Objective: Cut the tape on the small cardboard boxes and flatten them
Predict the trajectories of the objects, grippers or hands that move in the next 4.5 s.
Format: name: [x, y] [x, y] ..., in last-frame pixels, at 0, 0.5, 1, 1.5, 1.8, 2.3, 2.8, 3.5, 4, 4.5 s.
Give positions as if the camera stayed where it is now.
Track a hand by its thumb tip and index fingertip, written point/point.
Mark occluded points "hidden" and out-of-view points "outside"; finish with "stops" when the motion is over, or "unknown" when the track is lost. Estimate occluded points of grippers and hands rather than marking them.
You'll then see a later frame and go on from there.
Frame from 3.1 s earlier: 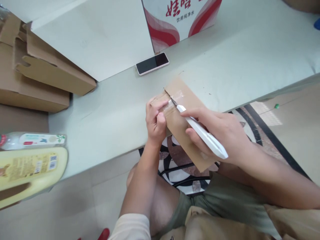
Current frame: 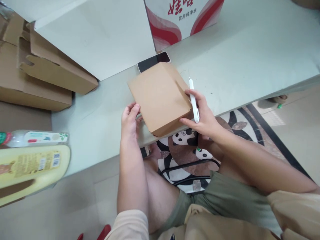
small brown cardboard box: [161, 99] [161, 98] [159, 100] [145, 91] [140, 89] [141, 89] [138, 87] [153, 100] [161, 107] [153, 102]
white utility knife: [193, 99] [193, 99] [194, 98] [202, 95] [179, 135] [170, 129] [172, 128] [208, 92] [201, 100] [192, 101]
left hand: [138, 102]/[137, 106] [141, 104]/[137, 109] [140, 104]/[138, 107] [128, 100]/[129, 105] [126, 101]/[125, 107] [128, 102]/[126, 106] [122, 105]/[121, 106] [117, 107]/[122, 107] [129, 110]/[132, 108] [123, 106]/[129, 106]
right hand: [179, 121]/[186, 91] [179, 122]/[186, 91] [180, 121]/[186, 91] [186, 115]/[193, 91] [177, 144]/[169, 135] [172, 133]/[164, 130] [176, 130]/[169, 126] [200, 99]/[199, 89] [191, 106]/[192, 95] [181, 119]/[187, 102]

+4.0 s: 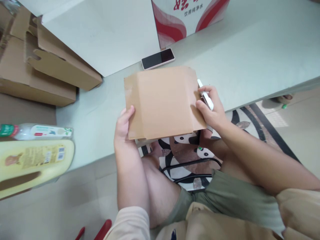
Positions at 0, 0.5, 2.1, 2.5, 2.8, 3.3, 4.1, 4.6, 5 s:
small brown cardboard box: [165, 103] [157, 98] [170, 111] [168, 103] [152, 88] [157, 89] [157, 89] [157, 89] [161, 90]
white utility knife: [206, 97] [197, 97] [225, 91] [230, 86] [226, 87] [213, 92] [210, 92] [210, 92] [211, 90]
left hand: [134, 105]/[136, 104] [127, 101]/[133, 101] [142, 106]/[139, 111] [131, 101]/[134, 105] [127, 99]/[124, 95] [132, 101]/[126, 93] [133, 101]/[126, 94] [134, 102]/[126, 95] [137, 101]/[129, 95]
right hand: [196, 103]/[197, 92] [185, 115]/[191, 98] [212, 92]/[216, 93] [217, 84]/[221, 84] [213, 86]/[219, 84] [200, 93]/[205, 92] [197, 97]/[201, 93] [197, 96]/[202, 93] [195, 103]/[201, 93]

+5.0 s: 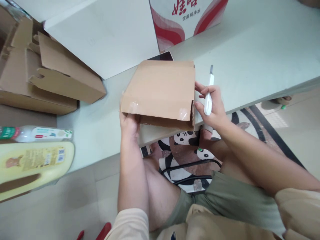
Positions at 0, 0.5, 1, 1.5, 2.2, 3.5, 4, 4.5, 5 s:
small brown cardboard box: [160, 93] [156, 89] [156, 89] [155, 89] [156, 88] [156, 87] [161, 85] [162, 83] [170, 82]
white utility knife: [210, 92] [204, 96] [203, 96] [202, 96] [202, 96] [202, 96] [204, 96] [210, 94] [232, 75]
left hand: [137, 103]/[129, 97] [134, 101]/[116, 89] [133, 100]/[115, 91] [132, 100]/[113, 91] [135, 101]/[118, 89] [135, 101]/[117, 89] [137, 104]/[125, 90] [142, 105]/[127, 89] [143, 107]/[134, 92]
right hand: [194, 105]/[200, 95] [188, 117]/[194, 98] [187, 121]/[193, 98] [187, 122]/[192, 99] [186, 121]/[191, 99] [186, 121]/[191, 100] [185, 117]/[193, 91] [186, 111]/[197, 87] [208, 96]/[206, 87]

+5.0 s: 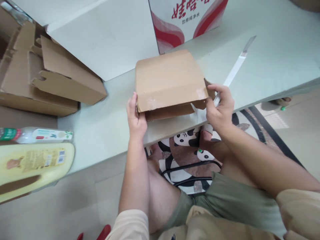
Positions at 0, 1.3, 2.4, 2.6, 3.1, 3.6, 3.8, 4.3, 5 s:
small brown cardboard box: [171, 83] [147, 86] [156, 105] [156, 106] [156, 108] [157, 108] [157, 108] [157, 108] [156, 104]
white utility knife: [231, 77] [190, 94] [200, 89] [199, 89] [198, 90] [198, 90] [198, 90] [198, 89] [207, 92]
left hand: [144, 108]/[136, 93] [142, 110]/[137, 100] [129, 105]/[133, 102] [129, 105]/[133, 102] [129, 105]/[133, 103] [130, 105]/[133, 103] [129, 105]/[133, 103] [129, 105]/[133, 103] [124, 104]/[129, 101]
right hand: [208, 97]/[206, 88] [187, 116]/[181, 115] [189, 112]/[185, 107] [189, 112]/[185, 107] [189, 112]/[185, 108] [189, 112]/[185, 108] [189, 111]/[185, 108] [189, 111]/[185, 108] [193, 105]/[193, 96]

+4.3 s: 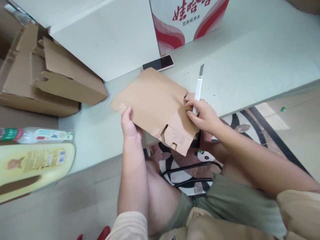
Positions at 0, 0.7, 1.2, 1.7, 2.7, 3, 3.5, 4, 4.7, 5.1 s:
small brown cardboard box: [157, 109] [155, 105] [155, 105] [155, 105] [155, 106] [155, 106] [155, 107] [155, 107] [155, 107] [155, 92]
white utility knife: [198, 91] [207, 93] [206, 92] [206, 92] [205, 92] [205, 93] [205, 93] [205, 93] [205, 93] [212, 90]
right hand: [189, 113]/[185, 109] [193, 107]/[193, 97] [192, 106]/[193, 99] [192, 107]/[193, 99] [192, 107]/[192, 100] [192, 107]/[192, 100] [192, 108]/[192, 100] [192, 108]/[192, 100] [192, 108]/[192, 100] [193, 104]/[197, 94]

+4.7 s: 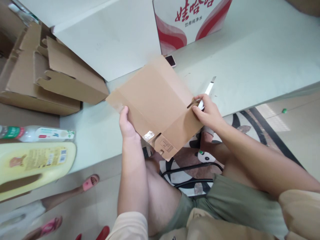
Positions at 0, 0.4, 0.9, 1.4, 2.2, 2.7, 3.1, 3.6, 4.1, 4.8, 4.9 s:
small brown cardboard box: [157, 107] [157, 92] [146, 96] [146, 100] [144, 99] [146, 99] [140, 97] [142, 99] [143, 101] [145, 103] [145, 103]
white utility knife: [206, 94] [214, 91] [220, 77] [193, 100] [196, 97] [196, 96] [195, 97] [195, 100] stops
left hand: [126, 106]/[130, 102] [130, 105]/[134, 102] [130, 106]/[125, 103] [129, 108]/[123, 103] [126, 109]/[119, 105] [127, 108]/[121, 103] [123, 109]/[117, 105] [124, 108]/[120, 105] [124, 108]/[121, 105] stops
right hand: [193, 108]/[193, 101] [195, 104]/[199, 95] [205, 107]/[206, 89] [198, 103]/[190, 102] [201, 103]/[199, 100] [201, 103]/[199, 99] [201, 104]/[198, 101] [200, 106]/[198, 98] [199, 105]/[198, 101] stops

